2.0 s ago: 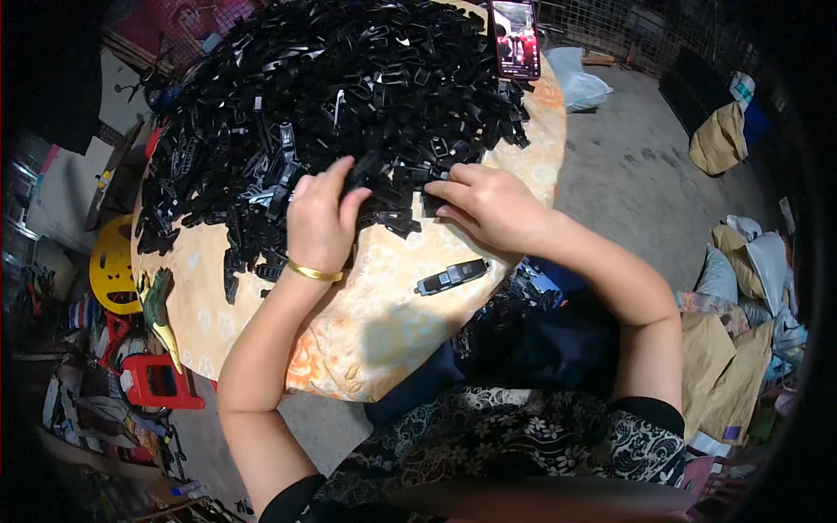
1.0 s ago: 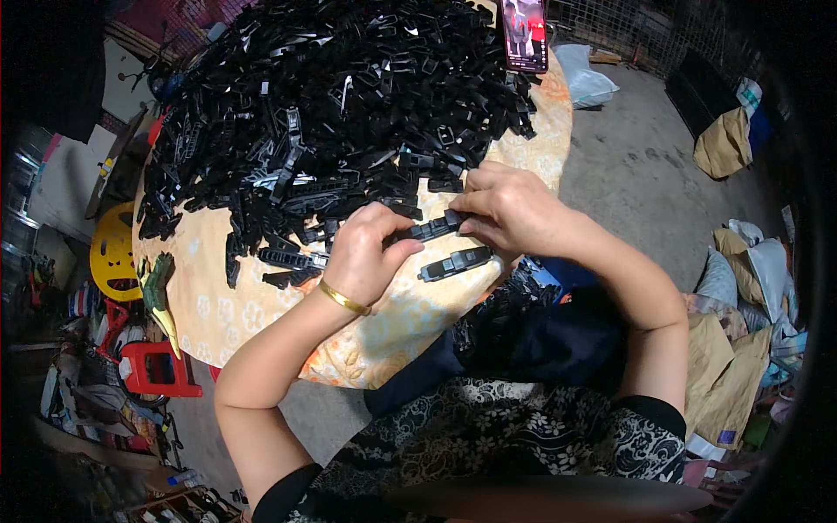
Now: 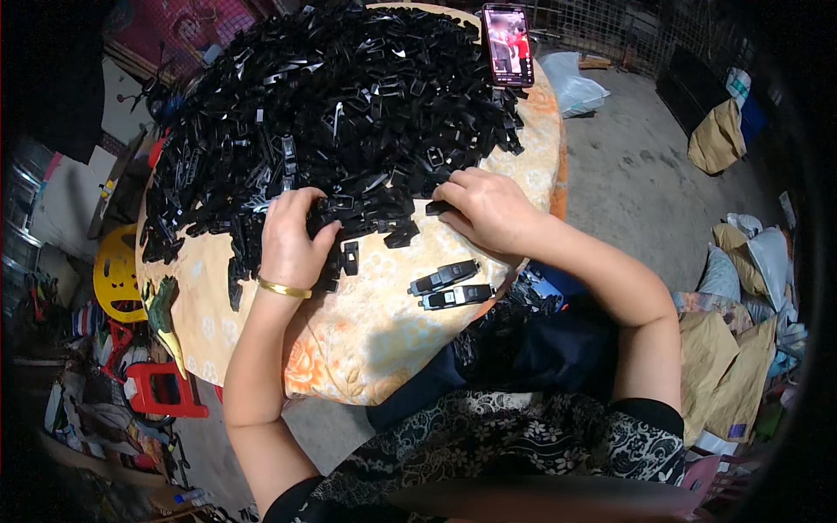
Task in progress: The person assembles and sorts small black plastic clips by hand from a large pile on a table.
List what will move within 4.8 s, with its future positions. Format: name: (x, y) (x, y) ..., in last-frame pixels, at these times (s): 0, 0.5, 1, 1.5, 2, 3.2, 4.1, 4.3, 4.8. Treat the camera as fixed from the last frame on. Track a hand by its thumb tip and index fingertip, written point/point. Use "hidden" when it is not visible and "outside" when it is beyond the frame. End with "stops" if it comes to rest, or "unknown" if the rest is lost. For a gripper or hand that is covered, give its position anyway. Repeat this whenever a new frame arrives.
black plastic clip: hidden (302, 214) (423, 249) (424, 261) (444, 288) stops
black plastic clip: hidden hidden hidden hidden (355, 240) (425, 265) (456, 271) stops
left hand: (327, 224)/(319, 195) (316, 203)/(304, 183) (411, 265)/(402, 247) (417, 284)/(403, 254) (357, 250)/(354, 225) (412, 290)/(401, 250) (395, 236)/(362, 177) (388, 248)/(364, 196) (372, 239)/(363, 226)
right hand: (446, 217)/(449, 203) (477, 222)/(467, 199) (460, 254)/(449, 232) (452, 268)/(449, 250) (427, 242)/(405, 223) (451, 269)/(443, 251) (471, 205)/(451, 181) (476, 208)/(461, 187) (457, 262)/(448, 238)

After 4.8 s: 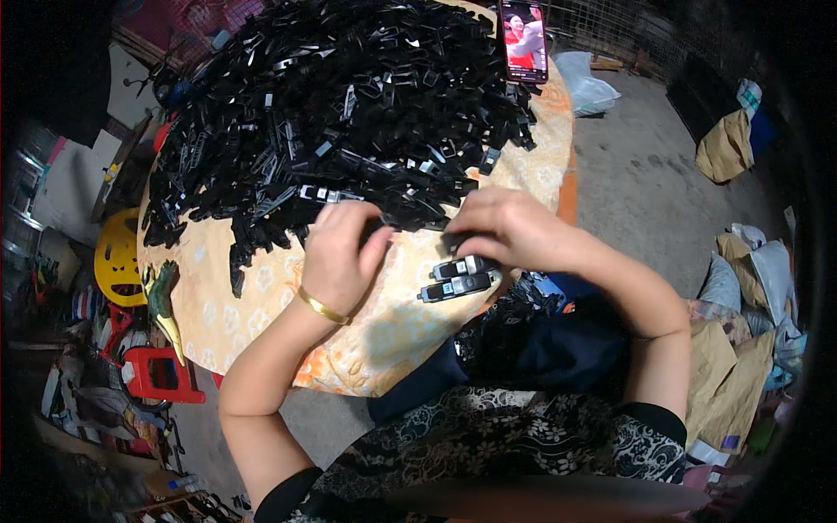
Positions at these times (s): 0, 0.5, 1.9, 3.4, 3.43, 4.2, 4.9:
black plastic clip: (373, 228) (421, 252) (454, 309) stops
black plastic clip: hidden hidden hidden (361, 216) (366, 219) (428, 256) (445, 284)
left hand: (381, 229)/(373, 215) (409, 249)/(408, 231) (370, 228)/(371, 211) (366, 224)/(356, 185) (368, 224)/(357, 181) (409, 267)/(403, 253) (401, 230)/(395, 206)
right hand: (467, 256)/(459, 231) (480, 232)/(476, 209) (464, 214)/(453, 207) (470, 217)/(463, 200) (477, 218)/(470, 201) (475, 268)/(467, 250) (473, 286)/(471, 266)

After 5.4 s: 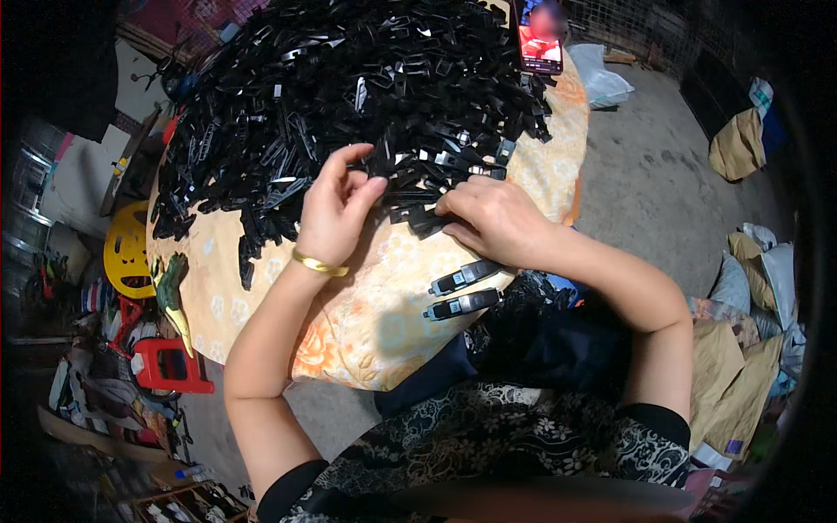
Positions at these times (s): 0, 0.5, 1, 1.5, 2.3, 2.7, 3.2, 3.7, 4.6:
black plastic clip: (379, 161) (395, 224) (449, 250) (449, 252) (452, 249) (451, 248) (449, 251) (464, 272) (464, 272)
left hand: (378, 189)/(368, 154) (392, 232)/(384, 202) (431, 265)/(428, 247) (435, 266)/(430, 245) (438, 264)/(432, 247) (435, 267)/(428, 250) (444, 268)/(437, 252) (390, 209)/(387, 187) (401, 218)/(420, 203)
right hand: (449, 234)/(438, 205) (459, 221)/(444, 201) (486, 192)/(477, 188) (445, 226)/(433, 196) (480, 252)/(471, 232) (490, 248)/(485, 225) (476, 261)/(480, 243) (443, 220)/(431, 198) (488, 228)/(476, 207)

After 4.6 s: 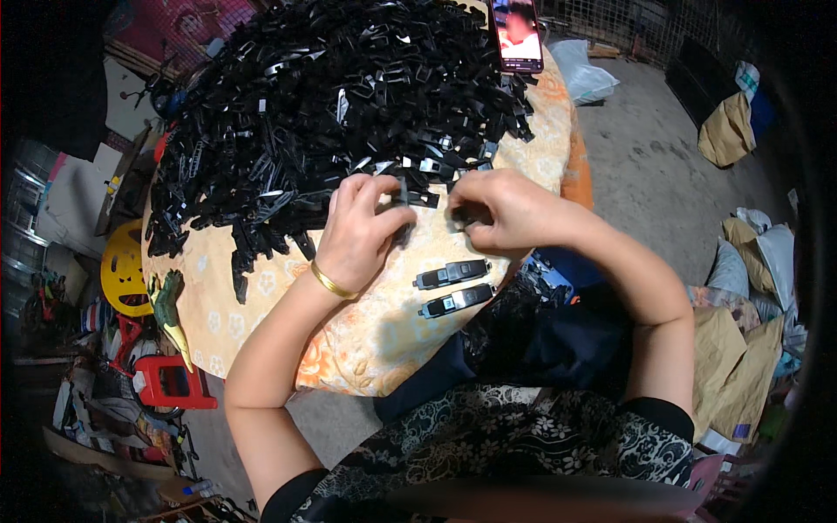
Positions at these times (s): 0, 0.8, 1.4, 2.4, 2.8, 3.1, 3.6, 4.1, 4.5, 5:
black plastic clip: (399, 213) (411, 237) (433, 251) (452, 264) (452, 264) (452, 264) (452, 264) (452, 264) hidden hidden
black plastic clip: hidden hidden hidden (433, 239) (439, 241) (438, 239) (438, 260) (460, 286) stops
left hand: (389, 225)/(407, 210) (410, 252)/(404, 236) (420, 267)/(412, 253) (411, 250)/(410, 231) (428, 257)/(424, 235) (424, 257)/(414, 243) (385, 246)/(376, 220) (340, 220)/(337, 204) (418, 268)/(412, 231) (402, 252)/(412, 233)
right hand: (476, 231)/(463, 211) (465, 227)/(465, 211) (477, 259)/(472, 238) (483, 194)/(488, 180) (461, 219)/(443, 186) (475, 238)/(462, 215) (466, 253)/(456, 233) (475, 210)/(460, 192) (456, 231)/(456, 221) (470, 234)/(463, 212)

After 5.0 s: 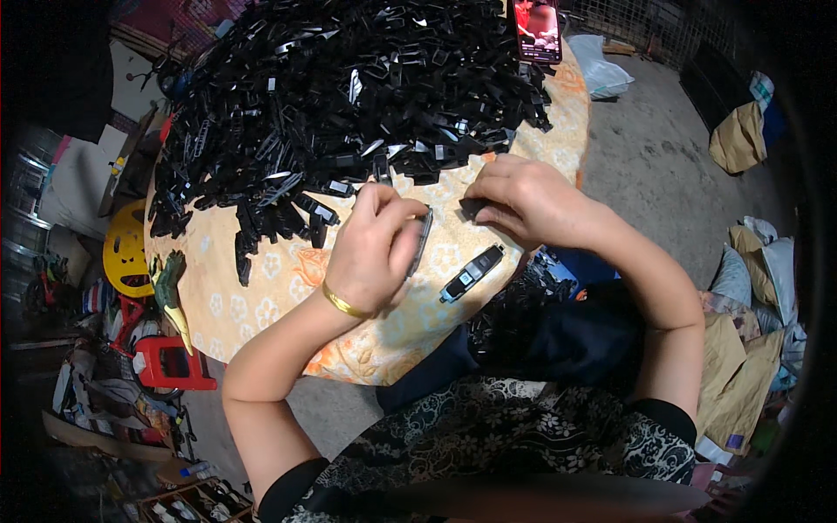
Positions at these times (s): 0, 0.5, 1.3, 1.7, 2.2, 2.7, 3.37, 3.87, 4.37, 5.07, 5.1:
black plastic clip: (421, 242) (432, 237) (448, 235) (444, 241) (485, 277) (485, 277) (485, 277) (485, 277) (485, 277) hidden hidden
black plastic clip: hidden hidden hidden hidden hidden hidden (403, 257) (448, 243) (439, 242) (452, 270) (476, 285)
left hand: (410, 238)/(422, 220) (423, 254)/(411, 236) (433, 255)/(422, 242) (443, 252)/(428, 240) (304, 236)/(301, 196) (400, 208)/(395, 180) (395, 252)/(397, 244) (436, 259)/(447, 218) (424, 261)/(415, 248) (433, 260)/(430, 240) (431, 246)/(429, 221)
right hand: (481, 222)/(474, 200) (475, 238)/(468, 216) (483, 235)/(484, 216) (466, 249)/(461, 224) (468, 200)/(458, 168) (460, 167)/(453, 151) (492, 235)/(477, 209) (493, 214)/(484, 185) (468, 248)/(455, 223) (469, 249)/(462, 230) (465, 235)/(457, 215)

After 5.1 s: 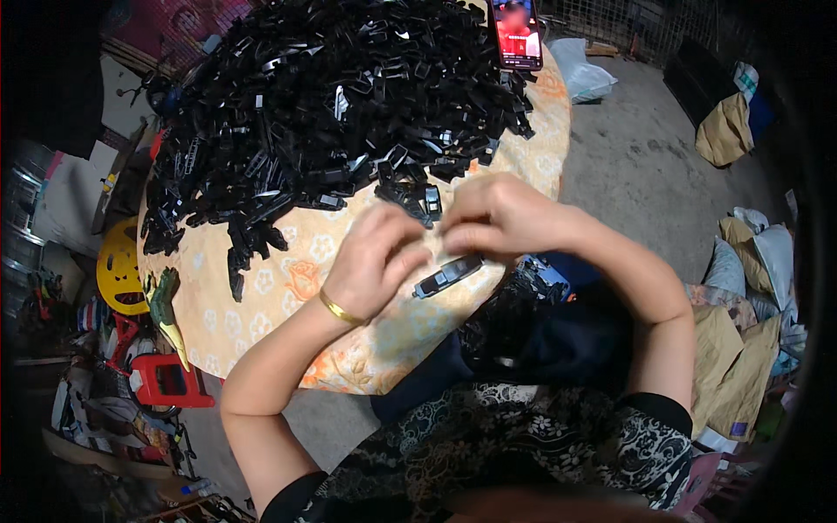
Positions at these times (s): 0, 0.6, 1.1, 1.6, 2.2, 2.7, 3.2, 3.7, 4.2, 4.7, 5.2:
black plastic clip: (404, 204) (431, 249) (428, 240) (417, 224) (422, 246) (451, 275) hidden hidden hidden hidden hidden
black plastic clip: hidden hidden hidden hidden hidden hidden hidden hidden (410, 243) (430, 258) (425, 263)
small black plastic clip cap: hidden hidden hidden hidden hidden hidden hidden hidden (445, 223) (472, 223) (460, 263)
left hand: (420, 256)/(416, 232) (421, 260)/(415, 234) (400, 254)/(409, 236) (425, 265)/(426, 235) (423, 260)/(409, 247) (259, 250)/(238, 203) (377, 199)/(341, 161) (340, 215)/(348, 190) (402, 263)/(404, 236) (417, 244)/(416, 239) (429, 280)/(433, 252)
right hand: (453, 244)/(445, 225) (461, 236)/(454, 213) (473, 226)/(455, 204) (471, 226)/(464, 203) (449, 253)/(440, 228) (475, 298)/(448, 259) (427, 262)/(425, 221) (424, 261)/(408, 243) (457, 227)/(444, 214) (477, 238)/(470, 214) (478, 277)/(466, 252)

